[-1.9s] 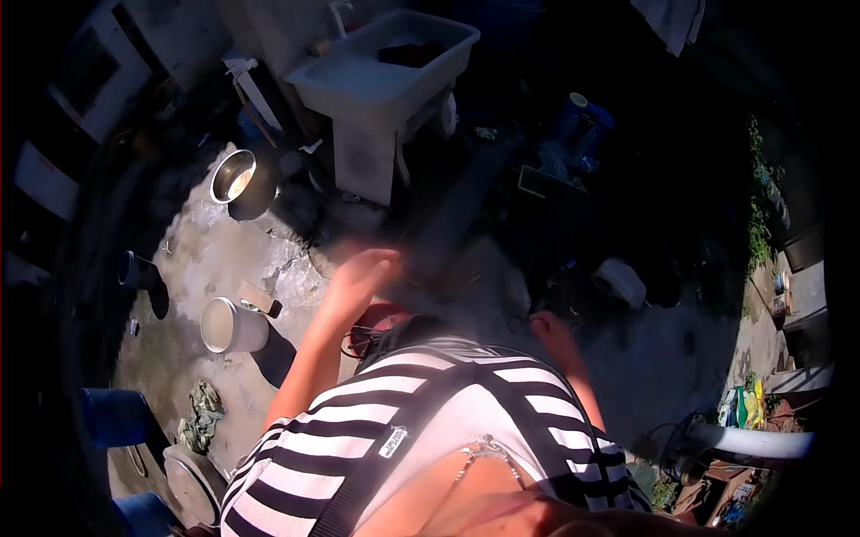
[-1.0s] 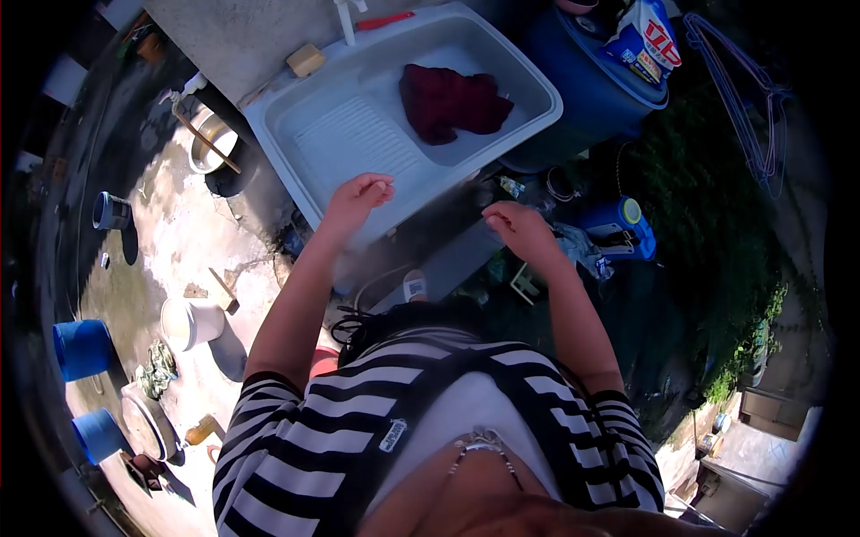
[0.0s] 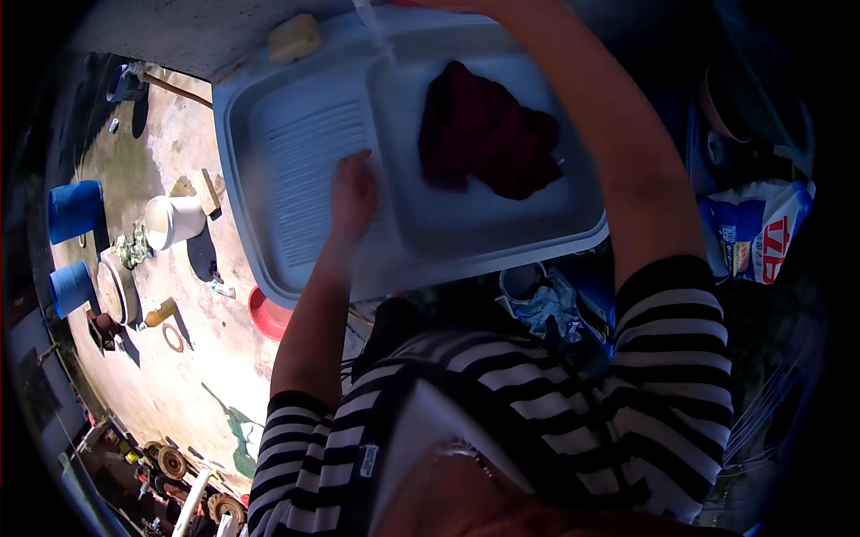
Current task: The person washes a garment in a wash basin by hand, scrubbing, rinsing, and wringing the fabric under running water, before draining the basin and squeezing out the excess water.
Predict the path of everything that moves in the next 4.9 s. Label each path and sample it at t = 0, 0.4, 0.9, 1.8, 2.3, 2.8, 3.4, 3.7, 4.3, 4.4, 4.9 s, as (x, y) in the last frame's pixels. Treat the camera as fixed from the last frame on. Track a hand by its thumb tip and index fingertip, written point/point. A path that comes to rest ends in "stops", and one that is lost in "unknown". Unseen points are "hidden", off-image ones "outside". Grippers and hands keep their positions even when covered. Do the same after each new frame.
dark maroon garment: (484, 132) (467, 133) (437, 141) (404, 132) (418, 131) (439, 152) (333, 142) (343, 160) (345, 164) (348, 167) (337, 155)
left hand: (371, 170)/(362, 150) (383, 176)/(361, 143) (399, 131)/(416, 139) (325, 99)/(334, 93) (357, 132)/(366, 131) (386, 136)/(397, 145) (295, 142)/(304, 136) (351, 153)/(342, 138) (315, 128)/(300, 117) (316, 134)/(307, 128) (307, 123)/(302, 125)
right hand: outside (474, 133)/(490, 112) (449, 100)/(436, 85) (418, 130)/(425, 90) (431, 72)/(425, 74) (444, 128)/(462, 105) (343, 137)/(335, 109) (377, 174)/(370, 161) (399, 113)/(410, 98) (362, 121)/(371, 107) (321, 126)/(320, 114)

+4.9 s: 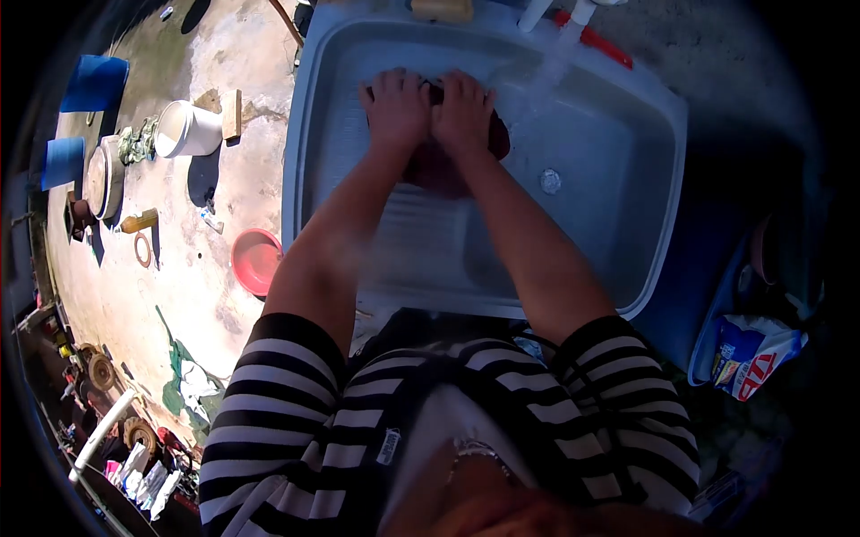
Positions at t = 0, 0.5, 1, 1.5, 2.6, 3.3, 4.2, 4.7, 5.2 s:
dark maroon garment: (437, 145) (444, 154) (448, 155) (511, 197) (581, 202) (539, 190) (583, 207) (522, 202) hidden
left hand: (425, 95)/(415, 95) (441, 98)/(430, 103) (444, 106)/(435, 106) (423, 144)/(421, 128) (517, 206)/(511, 178) (510, 203)/(515, 184) (554, 173)/(551, 133) (466, 157)/(456, 140) unknown
right hand: (438, 106)/(442, 94) (454, 99)/(458, 96) (453, 110)/(456, 104) (628, 183)/(621, 183) (642, 168)/(640, 148) (560, 190)/(558, 178) (613, 162)/(608, 131) (607, 14)/outside unknown

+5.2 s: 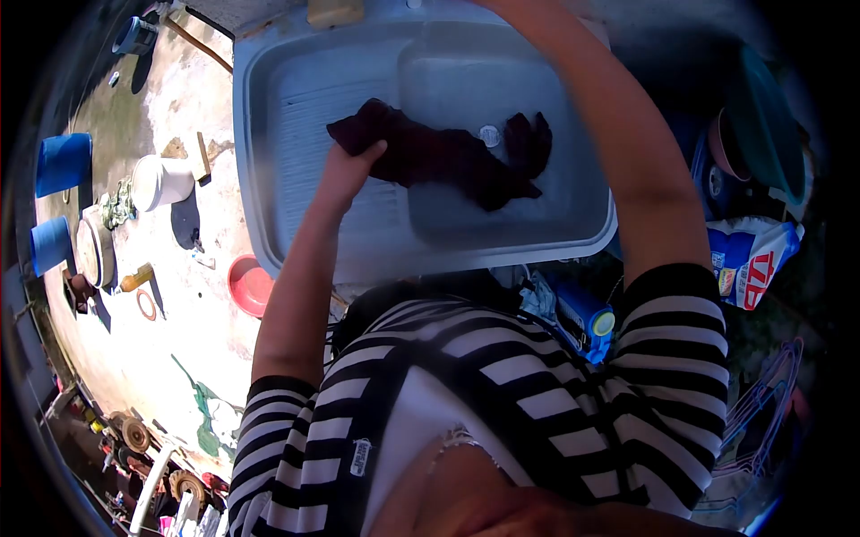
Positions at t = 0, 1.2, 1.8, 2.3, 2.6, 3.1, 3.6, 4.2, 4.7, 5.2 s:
dark maroon garment: hidden (485, 134) (373, 134) (372, 125) (399, 146) (407, 135) (411, 134) (409, 131) (410, 125) (419, 141)

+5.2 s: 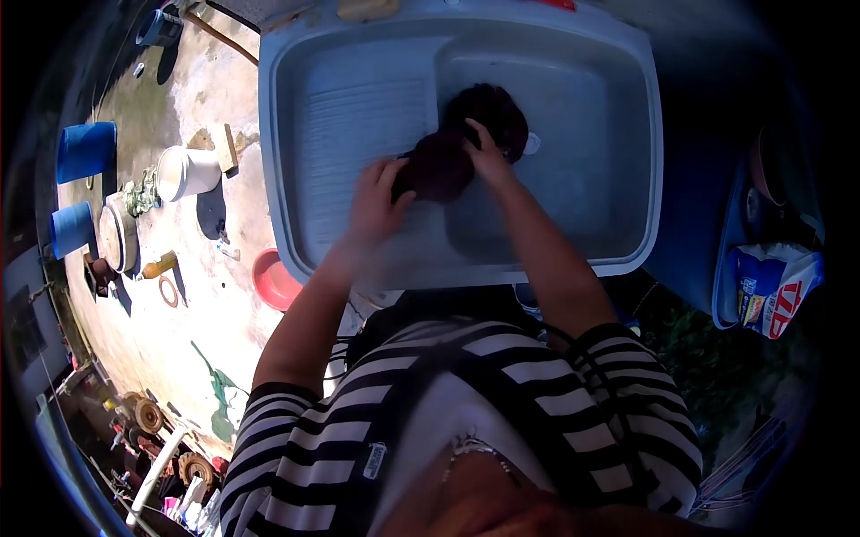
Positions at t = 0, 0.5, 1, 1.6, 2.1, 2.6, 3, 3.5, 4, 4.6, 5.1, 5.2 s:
dark maroon garment: (457, 148) (553, 204) (528, 145) (529, 148) (520, 145) (532, 152) (604, 159) (552, 155) (360, 134) (367, 179) stops
left hand: (407, 181)/(400, 168) (438, 126)/(424, 119) (518, 174)/(516, 141) (503, 157)/(486, 142) (503, 155)/(514, 151) (551, 164)/(555, 156) (539, 138)/(541, 137) (463, 216)/(446, 183) (376, 148)/(349, 113) (359, 179)/(354, 176) (347, 161)/(348, 165) (358, 159)/(355, 162)
right hand: (467, 134)/(471, 120) (657, 187)/(656, 174) (531, 166)/(536, 144) (569, 113)/(573, 103) (497, 176)/(509, 168) (551, 126)/(548, 138) (593, 168)/(594, 151) (516, 166)/(510, 150) (312, 167)/(280, 143) (373, 181)/(366, 169) (365, 167)/(365, 168) (360, 165)/(364, 167)

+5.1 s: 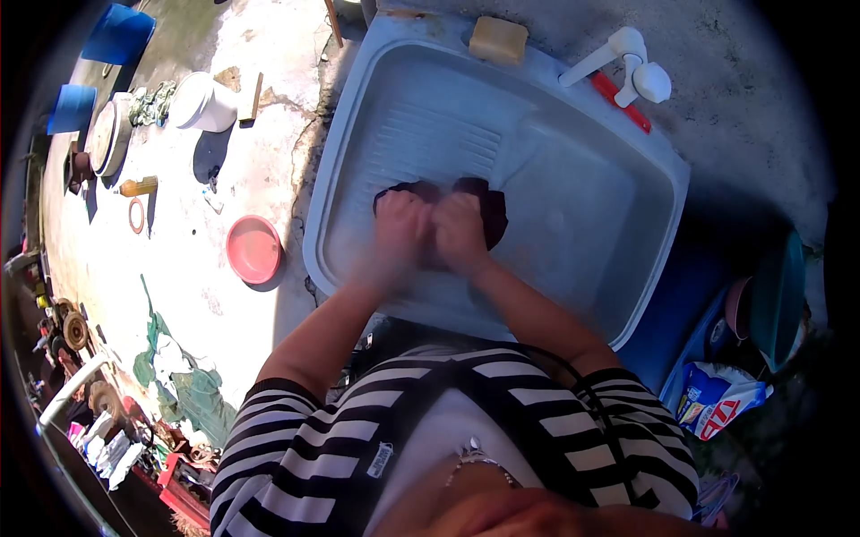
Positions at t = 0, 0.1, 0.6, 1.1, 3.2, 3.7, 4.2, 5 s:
dark maroon garment: (441, 215) (437, 215) (439, 209) (439, 202) (439, 202) (437, 210) (443, 186) (446, 199)
left hand: (423, 192)/(419, 194) (426, 191)/(421, 191) (428, 195)/(420, 200) (352, 211)/(362, 185) unknown
right hand: (440, 207)/(439, 208) (433, 200)/(435, 204) (430, 208)/(435, 201) (540, 212)/(524, 167) unknown

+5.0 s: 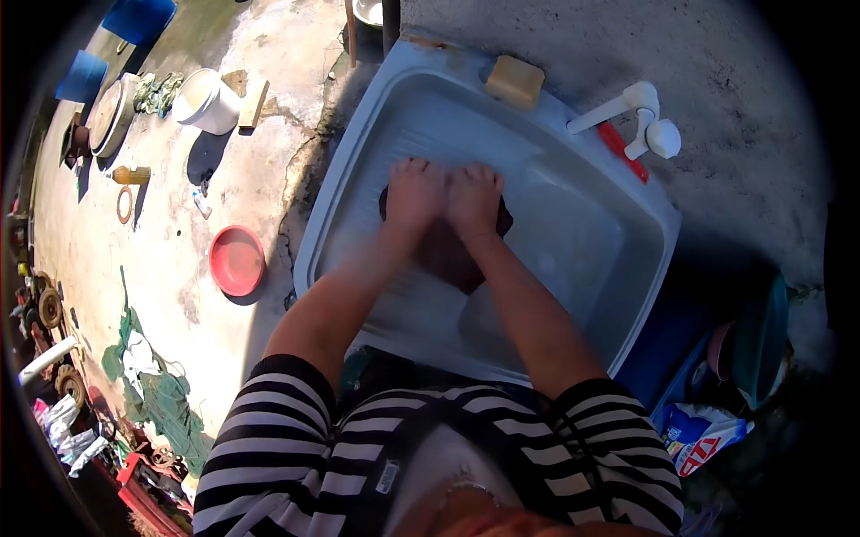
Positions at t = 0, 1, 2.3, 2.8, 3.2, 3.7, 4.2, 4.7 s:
dark maroon garment: (446, 235) (475, 225) (550, 271) (545, 271) (565, 266) (557, 264) (545, 287) (583, 328)
left hand: (443, 175)/(435, 177) (463, 216)/(453, 210) (515, 295)/(535, 266) (514, 276)/(522, 268) (482, 208)/(484, 195) (516, 275)/(518, 268) (510, 295)/(512, 291) (555, 242)/(576, 255)
right hand: (452, 185)/(455, 178) (469, 221)/(472, 200) (569, 254)/(584, 240) (557, 280)/(572, 266) (642, 307)/(638, 302) (534, 269)/(554, 249) (545, 320)/(551, 297) (643, 410)/(656, 390)

